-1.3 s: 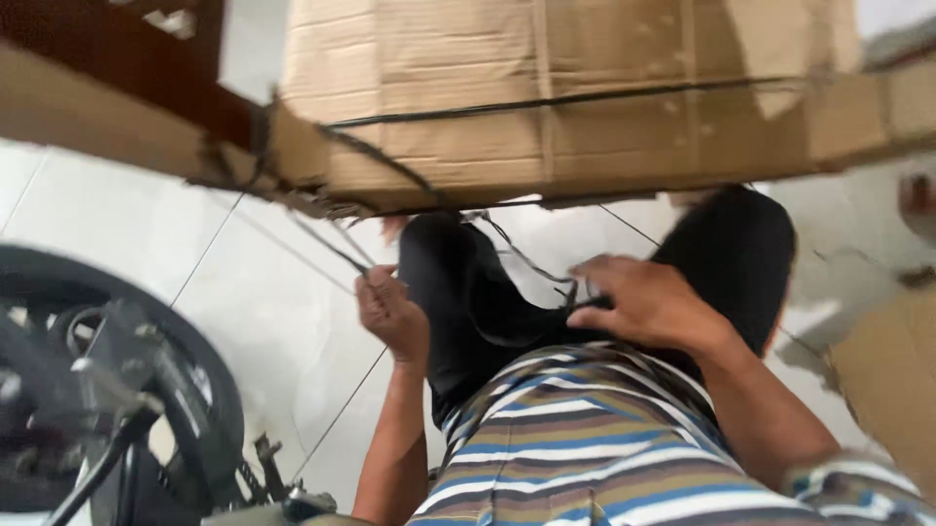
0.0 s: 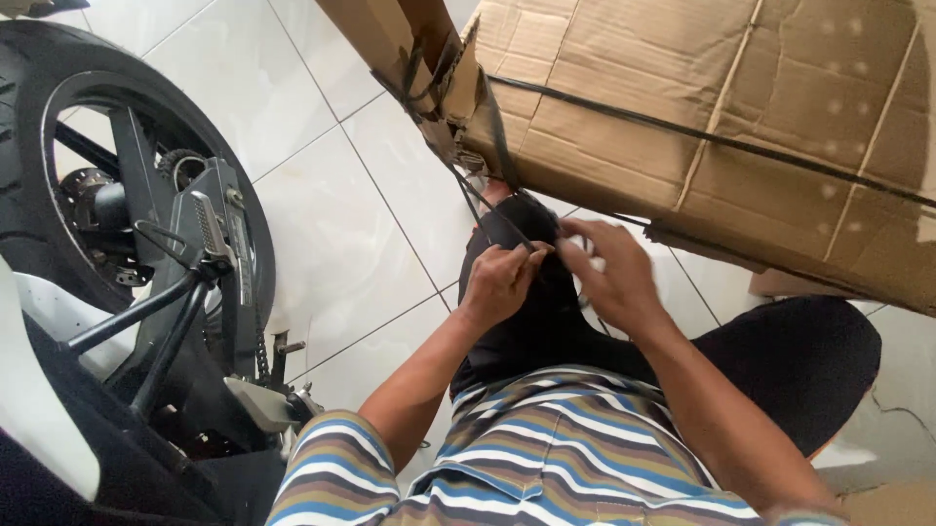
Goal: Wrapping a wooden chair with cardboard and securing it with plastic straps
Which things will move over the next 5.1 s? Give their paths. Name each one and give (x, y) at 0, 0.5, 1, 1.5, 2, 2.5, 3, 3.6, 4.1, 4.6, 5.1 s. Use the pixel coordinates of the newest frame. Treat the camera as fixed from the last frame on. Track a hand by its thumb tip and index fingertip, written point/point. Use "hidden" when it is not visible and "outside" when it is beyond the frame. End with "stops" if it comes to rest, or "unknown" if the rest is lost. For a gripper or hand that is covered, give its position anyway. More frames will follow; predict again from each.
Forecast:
black plastic strap: (535, 247) (536, 272) (506, 242) (550, 280) (546, 256) (567, 257) (560, 273) (618, 285) (769, 338) (817, 381) (891, 461)
left hand: (539, 256)/(530, 272) (494, 226)/(525, 221) (544, 270)/(536, 270) (518, 227)/(543, 227) (552, 278)/(552, 264) (559, 258)/(555, 259) (553, 248)/(546, 260) (581, 274)/(561, 256) (734, 316)/(713, 310) (804, 365)/(793, 357) (862, 444)/(815, 453)
right hand: (556, 254)/(555, 230) (601, 322)/(587, 321) (520, 249)/(518, 229) (636, 364)/(632, 360) (559, 273)/(547, 270) (678, 319)/(685, 274) (555, 306)/(551, 267) (666, 307)/(650, 316) (843, 392)/(821, 399) outside/(913, 451) outside

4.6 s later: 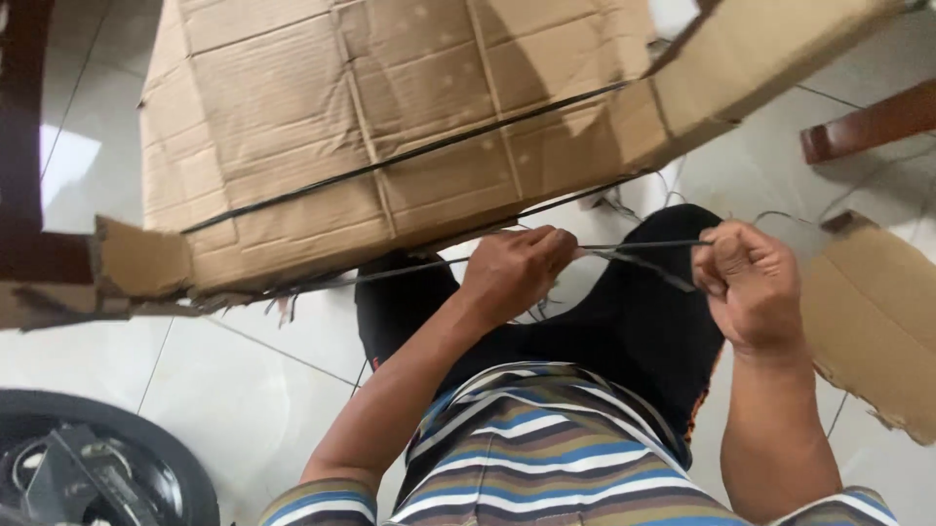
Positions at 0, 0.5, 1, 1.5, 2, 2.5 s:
black plastic strap: (600, 250) (698, 271) (651, 216) (708, 241) (720, 218) (690, 215)
left hand: (575, 248)/(564, 247) (670, 273)/(656, 300) (631, 223)/(630, 257) (663, 257)/(667, 263) (661, 253)/(655, 250) (653, 226)/(651, 248)
right hand: (727, 236)/(708, 250) (856, 197)/(844, 217) (751, 243)/(717, 228) (675, 242)/(656, 235) (732, 206)/(710, 222) (742, 187)/(710, 178)

